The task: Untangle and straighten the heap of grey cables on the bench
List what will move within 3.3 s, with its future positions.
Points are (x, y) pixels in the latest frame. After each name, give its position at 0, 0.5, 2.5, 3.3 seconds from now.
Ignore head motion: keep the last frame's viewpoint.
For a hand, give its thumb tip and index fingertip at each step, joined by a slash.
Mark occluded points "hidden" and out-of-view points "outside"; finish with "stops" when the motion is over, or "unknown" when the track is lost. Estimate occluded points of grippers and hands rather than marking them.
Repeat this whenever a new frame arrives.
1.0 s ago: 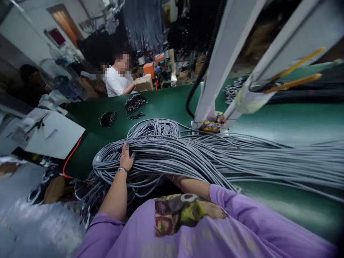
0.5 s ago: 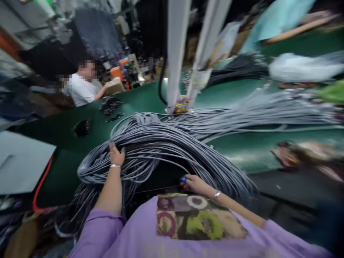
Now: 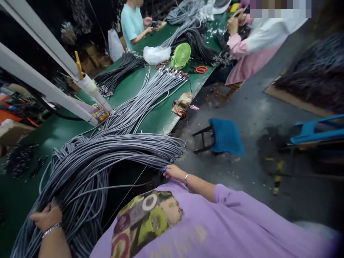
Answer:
bundle of long grey cables: (92, 162) (98, 155) (82, 165) (65, 170)
right hand: (165, 170)/(164, 173) (151, 151)/(150, 154) (137, 149)/(139, 151) (68, 160)/(73, 159)

